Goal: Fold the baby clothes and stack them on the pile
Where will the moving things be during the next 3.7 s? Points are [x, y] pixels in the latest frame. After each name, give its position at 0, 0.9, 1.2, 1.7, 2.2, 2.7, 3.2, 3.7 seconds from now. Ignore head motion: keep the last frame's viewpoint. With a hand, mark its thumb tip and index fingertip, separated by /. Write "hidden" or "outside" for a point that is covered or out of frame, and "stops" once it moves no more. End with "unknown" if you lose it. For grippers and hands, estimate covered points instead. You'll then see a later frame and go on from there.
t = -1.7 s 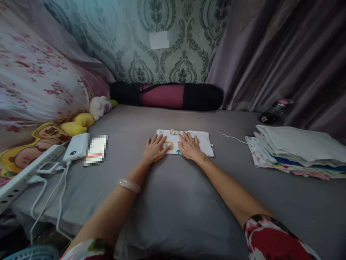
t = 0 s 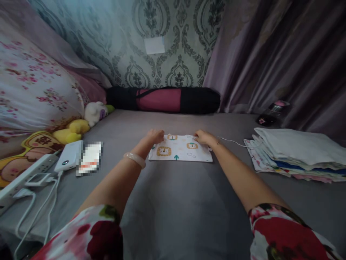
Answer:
white baby garment with lion print: [181, 148] [181, 148] [181, 147] [184, 125] [186, 143] [183, 150] stops
left hand: [163, 139]/[163, 139] [162, 140]/[164, 137] [162, 137]/[164, 135] [160, 118]/[164, 115] [158, 143]/[165, 141] [153, 162]/[164, 157] [182, 151]/[181, 145] [185, 163]/[182, 146]
right hand: [196, 140]/[194, 138] [196, 141]/[195, 139] [197, 138]/[197, 134] [207, 121]/[202, 118] [211, 145]/[204, 143] [214, 164]/[202, 160] [186, 149]/[183, 142] unknown

